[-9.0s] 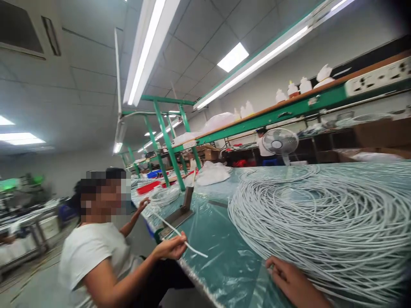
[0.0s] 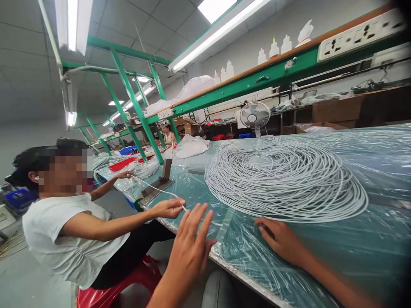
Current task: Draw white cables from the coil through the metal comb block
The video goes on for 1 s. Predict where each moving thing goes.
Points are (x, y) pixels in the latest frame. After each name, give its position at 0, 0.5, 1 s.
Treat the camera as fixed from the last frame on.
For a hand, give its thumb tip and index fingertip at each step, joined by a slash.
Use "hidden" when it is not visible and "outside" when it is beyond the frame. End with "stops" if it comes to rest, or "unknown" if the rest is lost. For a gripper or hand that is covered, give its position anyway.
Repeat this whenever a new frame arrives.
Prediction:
white cable: (156, 189) (207, 205) (334, 232)
left hand: (208, 242)/(212, 224) (296, 251)/(303, 259) outside

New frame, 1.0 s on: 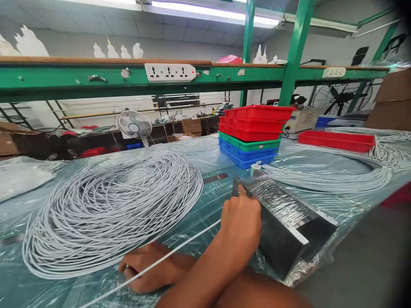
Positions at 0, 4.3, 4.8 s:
white cable: (154, 264) outside hidden
right hand: (128, 282)/(120, 277) (203, 171)/(201, 176) (183, 181)/(183, 176)

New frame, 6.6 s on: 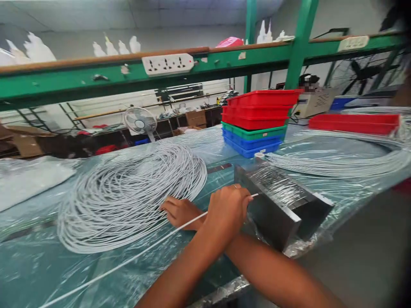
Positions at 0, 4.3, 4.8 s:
white cable: (135, 258) (182, 243) (148, 271)

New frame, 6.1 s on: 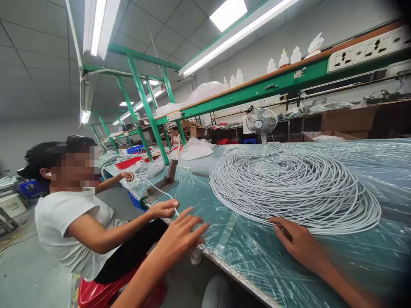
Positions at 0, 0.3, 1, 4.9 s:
white cable: (154, 187) (190, 194) (394, 237) (351, 263)
right hand: (274, 229)/(268, 224) (274, 226)/(265, 223) (275, 226)/(267, 214) (302, 201)/(304, 207)

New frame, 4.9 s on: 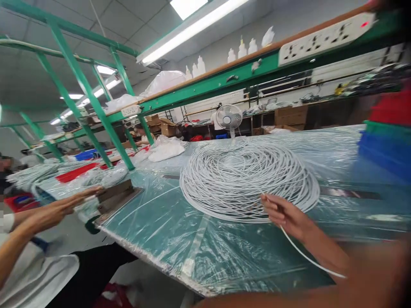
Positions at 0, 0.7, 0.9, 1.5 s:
white cable: (311, 261) (207, 234) hidden hidden
right hand: (265, 195)/(267, 200) (347, 144)/(325, 147) (320, 141)/(316, 139) (276, 207)/(265, 194)

